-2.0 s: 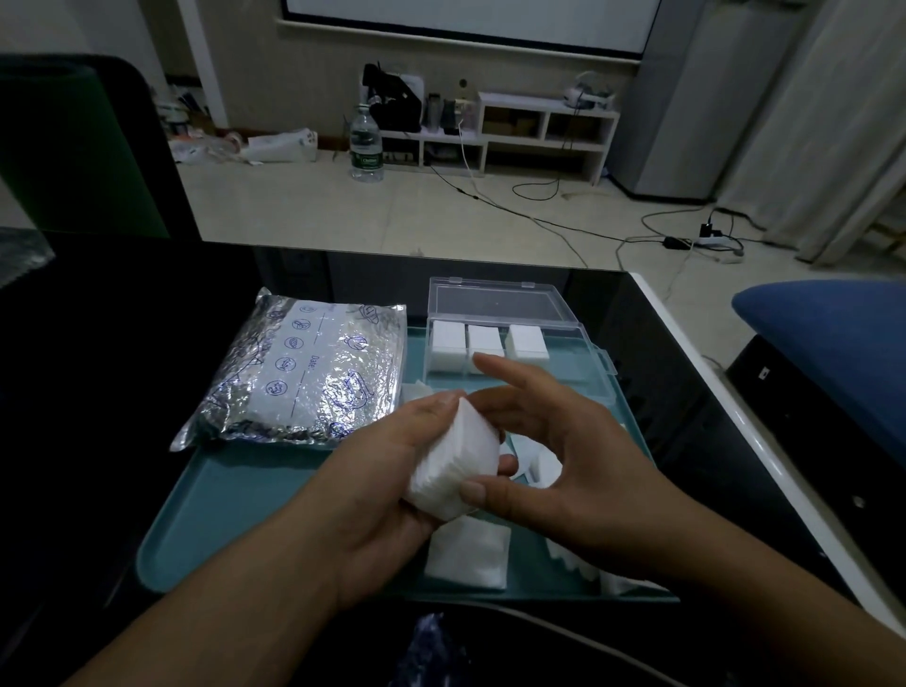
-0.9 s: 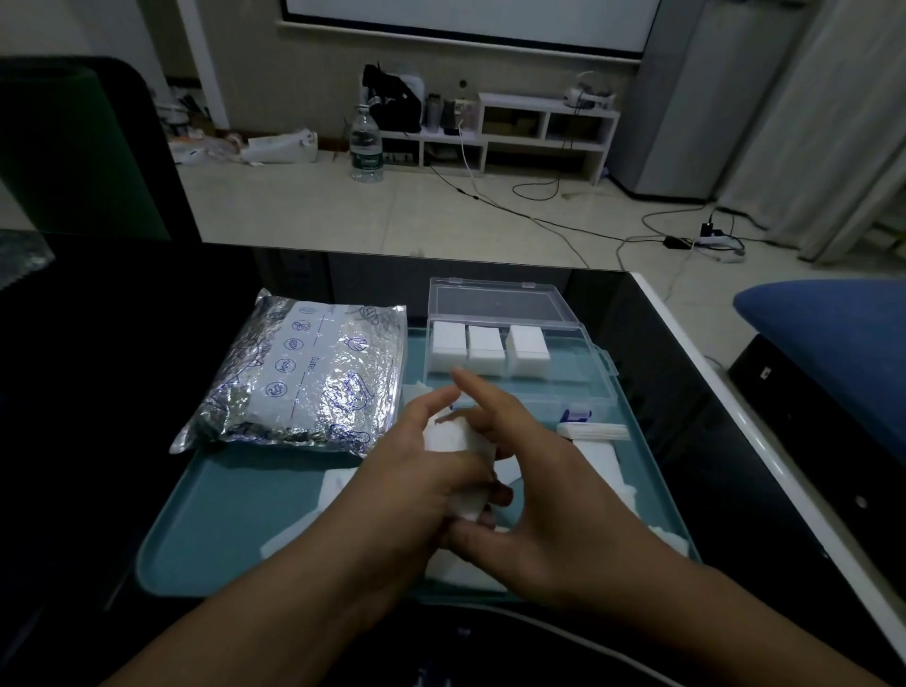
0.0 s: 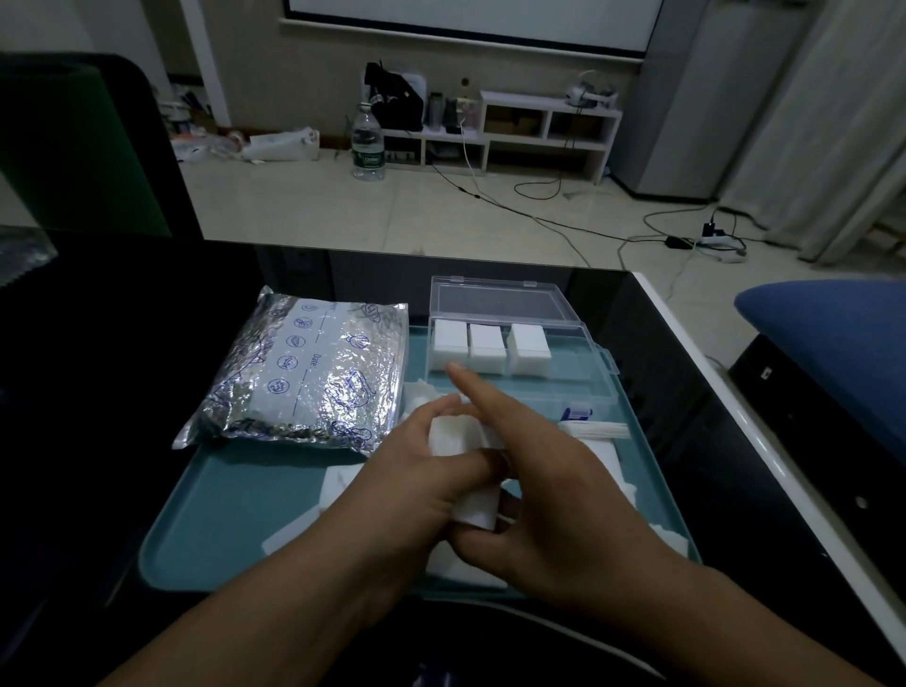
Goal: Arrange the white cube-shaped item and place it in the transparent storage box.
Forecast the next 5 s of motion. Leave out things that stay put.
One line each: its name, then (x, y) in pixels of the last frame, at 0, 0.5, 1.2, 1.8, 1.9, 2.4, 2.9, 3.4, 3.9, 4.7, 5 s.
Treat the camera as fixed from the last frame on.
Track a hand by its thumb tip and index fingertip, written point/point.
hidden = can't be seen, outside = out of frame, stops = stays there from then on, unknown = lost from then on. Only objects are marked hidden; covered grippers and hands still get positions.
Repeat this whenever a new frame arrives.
white cube-shaped stack of cotton pads: (463, 460) (463, 447) (457, 406) (483, 431) (492, 443) (485, 435) (491, 438) (513, 389) (505, 389) (581, 313) (574, 323)
left hand: (525, 463)/(509, 407) (514, 483)/(529, 465) (509, 430)/(476, 327) (517, 453)/(514, 417) (508, 458)/(506, 433) (531, 450)/(525, 410) (543, 491)/(509, 357) (501, 420)/(478, 323) (491, 410)/(492, 342) (575, 315)/(563, 284) (549, 317)/(554, 291)
right hand: (442, 521)/(445, 362) (442, 526)/(447, 356) (473, 467)/(493, 317) (452, 468)/(470, 334) (449, 479)/(486, 334) (446, 457)/(459, 348) (483, 445)/(478, 413) (512, 407)/(525, 332) (492, 395)/(475, 381) (589, 299)/(585, 302) (578, 308)/(578, 309)

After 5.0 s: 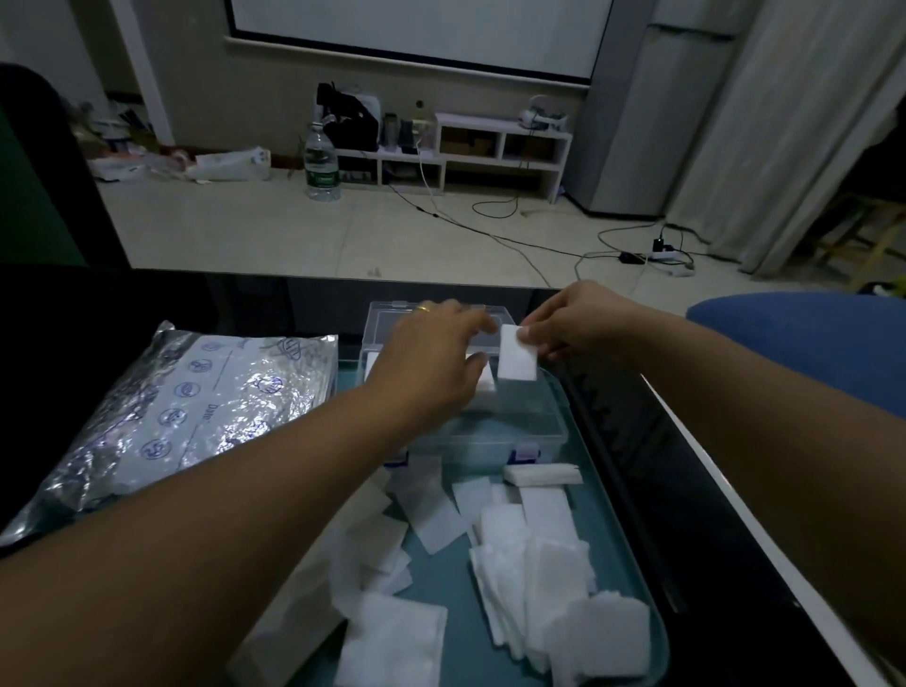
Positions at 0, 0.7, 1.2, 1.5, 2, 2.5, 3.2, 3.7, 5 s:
white cube-shaped stack of cotton pads: (517, 354) (520, 391) stops
loose white cotton pads: (538, 581) (538, 581) (538, 581) (538, 581) (527, 611) (488, 597) (454, 583) (456, 562) (539, 538)
left hand: (489, 348)/(495, 318) (507, 395)/(519, 362) (507, 389)/(512, 356) (500, 376)/(506, 345) (426, 593)/(427, 529) (442, 635)/(418, 588) (434, 553)/(429, 533) (462, 578)/(415, 571) (439, 525)/(459, 516)
right hand: (522, 335)/(523, 335) (508, 365)/(520, 348) (519, 372)/(534, 334) (548, 330)/(552, 314) (496, 570)/(505, 484) (479, 571)/(476, 501) (483, 499)/(484, 486) (497, 491)/(483, 458) (356, 668)/(387, 436)

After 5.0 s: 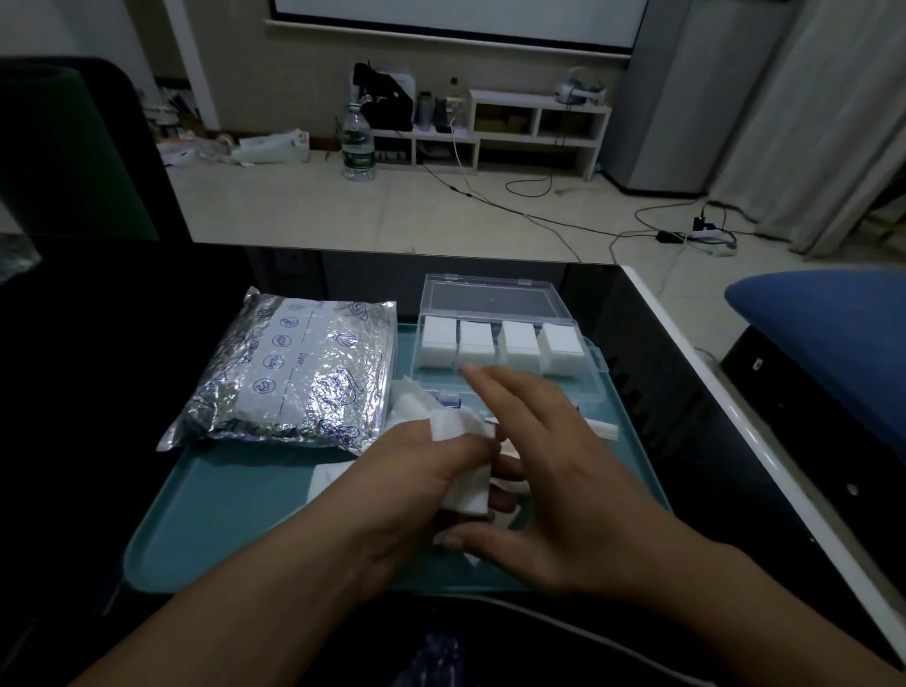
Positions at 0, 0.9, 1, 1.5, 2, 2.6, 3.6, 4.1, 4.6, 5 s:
white stack of cotton pads: (464, 460) (470, 473) (463, 469) (429, 437) (413, 438) (413, 443) (425, 448) (415, 422) (420, 440) (437, 456)
loose white cotton pads: (510, 475) (510, 475) (510, 475) (510, 475) (511, 465) (494, 476) (468, 527) (477, 497) (517, 471) (517, 471)
left hand: (500, 444)/(516, 439) (505, 452)/(527, 455) (495, 440)/(520, 424) (405, 366)/(465, 394) (393, 366)/(446, 396) (397, 375)/(447, 403) (402, 389)/(456, 395) (440, 372)/(454, 362) (420, 378)/(462, 389) (422, 382)/(475, 399)
right hand: (442, 536)/(461, 369) (448, 527)/(442, 370) (438, 525)/(445, 360) (517, 442)/(534, 399) (540, 409)/(537, 413) (498, 490)/(474, 416) (448, 474)/(428, 427) (481, 432)/(484, 407) (544, 352)/(529, 331) (465, 407)/(455, 380)

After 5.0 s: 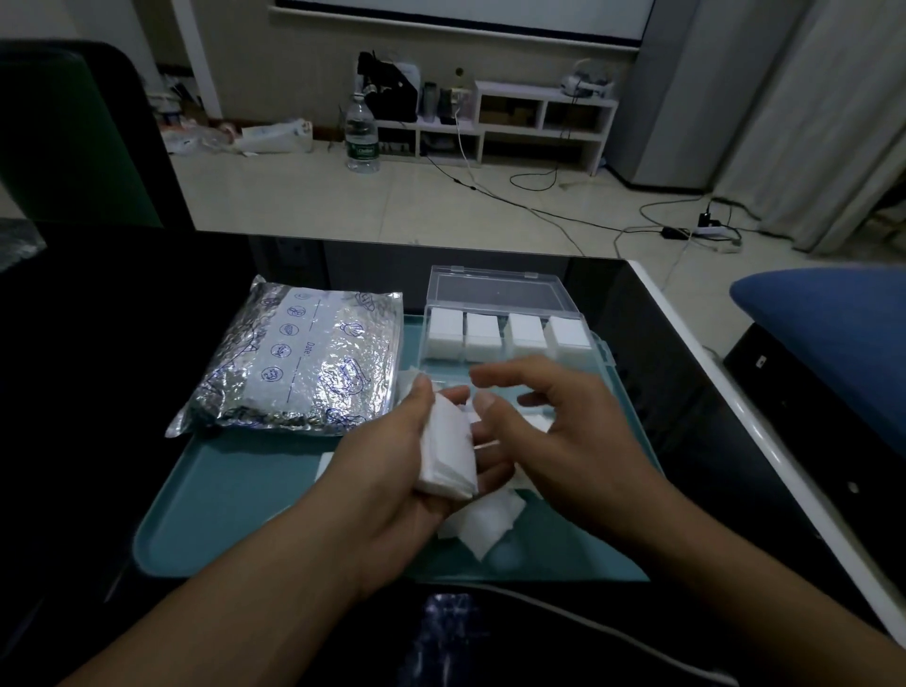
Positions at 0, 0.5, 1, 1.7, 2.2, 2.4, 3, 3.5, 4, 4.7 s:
white stack of cotton pads: (446, 446) (464, 434) (419, 406) (412, 415) (458, 439) (424, 412) (396, 402) (414, 422) (427, 426) (456, 439)
loose white cotton pads: (493, 510) (493, 510) (478, 496) (514, 448) stops
left hand: (431, 371)/(484, 390) (452, 382)/(502, 384) (402, 351)/(449, 360) (393, 362)/(431, 365) (449, 382)/(490, 382) (411, 361)/(453, 358) (376, 342)/(422, 349) (403, 363)/(441, 373) (411, 371)/(455, 378) (446, 382)/(487, 383)
right hand: (475, 397)/(465, 370) (441, 487)/(457, 342) (467, 530)/(435, 458) (521, 396)/(515, 379) (475, 415)/(476, 377) (524, 368)/(516, 348) (577, 377)/(565, 383) (562, 482)/(575, 412) (565, 390)/(564, 403) (463, 465)/(466, 355)

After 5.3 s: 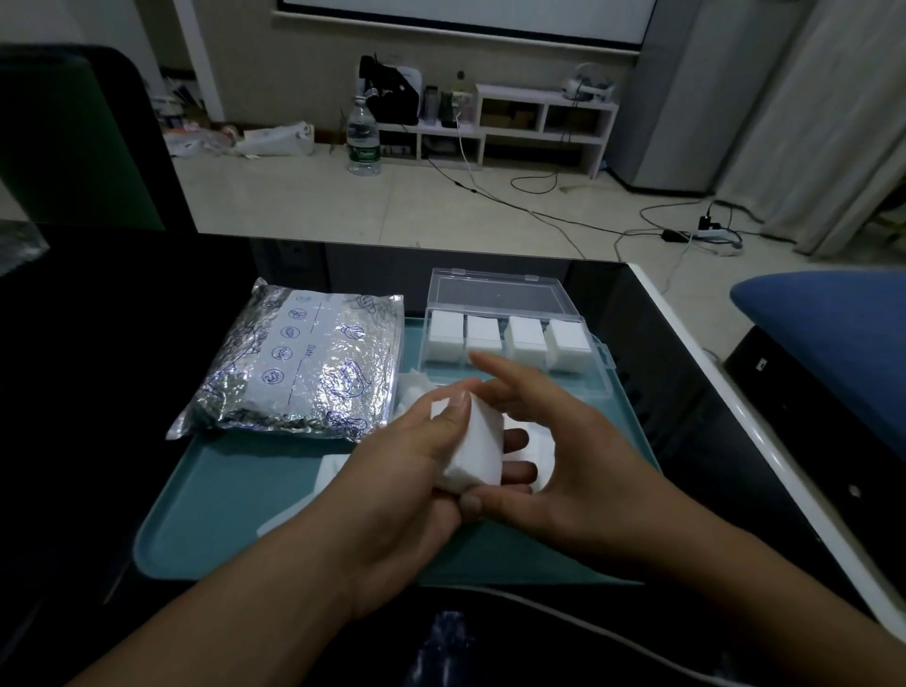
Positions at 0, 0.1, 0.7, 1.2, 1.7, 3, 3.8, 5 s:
white stack of cotton pads: (471, 443) (469, 442) (441, 431) (414, 419) (410, 423) (454, 435) stops
left hand: (473, 390)/(509, 384) (472, 392)/(504, 382) (435, 368)/(477, 377) (396, 361)/(437, 368) (395, 363)/(432, 373) (450, 377)/(483, 380) (441, 377)/(485, 376) (435, 379)/(474, 379)
right hand: (468, 503)/(468, 356) (465, 506)/(464, 359) (532, 418)/(526, 367) (516, 428)/(518, 397) (518, 395)/(508, 394) (468, 432)/(477, 406) (511, 382)/(510, 377) (503, 396)/(496, 394)

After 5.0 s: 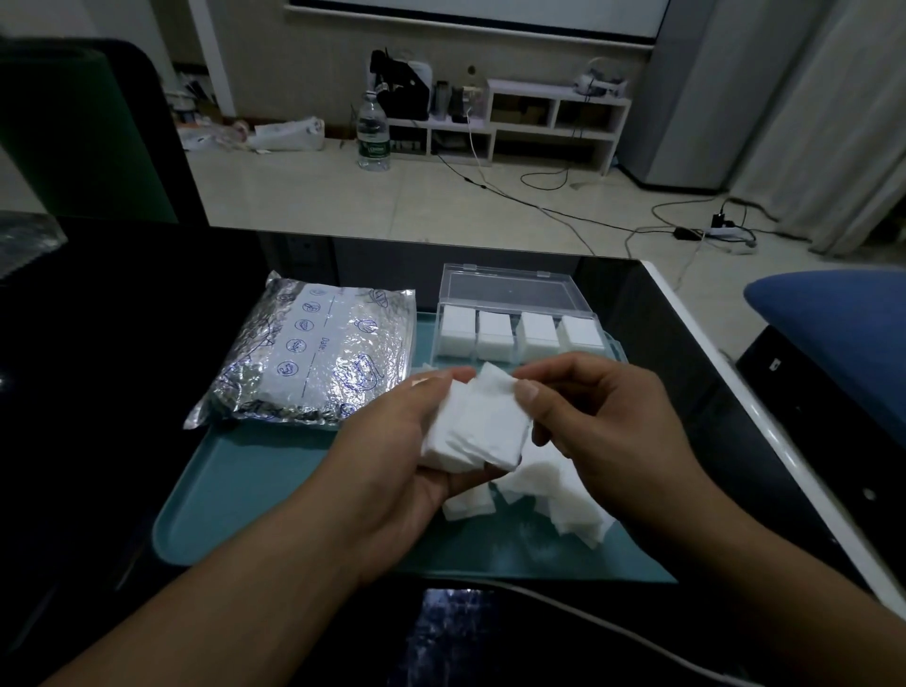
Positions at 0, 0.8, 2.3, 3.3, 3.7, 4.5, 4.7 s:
left hand: (450, 373)/(488, 373) (452, 374)/(489, 377) (467, 367)/(514, 377) (454, 360)/(498, 377) (447, 356)/(493, 370) (448, 351)/(499, 374) (491, 393)/(496, 370)
right hand: (518, 391)/(511, 388) (502, 418)/(498, 403) (460, 483)/(475, 343) (455, 465)/(475, 351) (463, 439)/(472, 412) (462, 445)/(461, 445) (508, 421)/(479, 410)

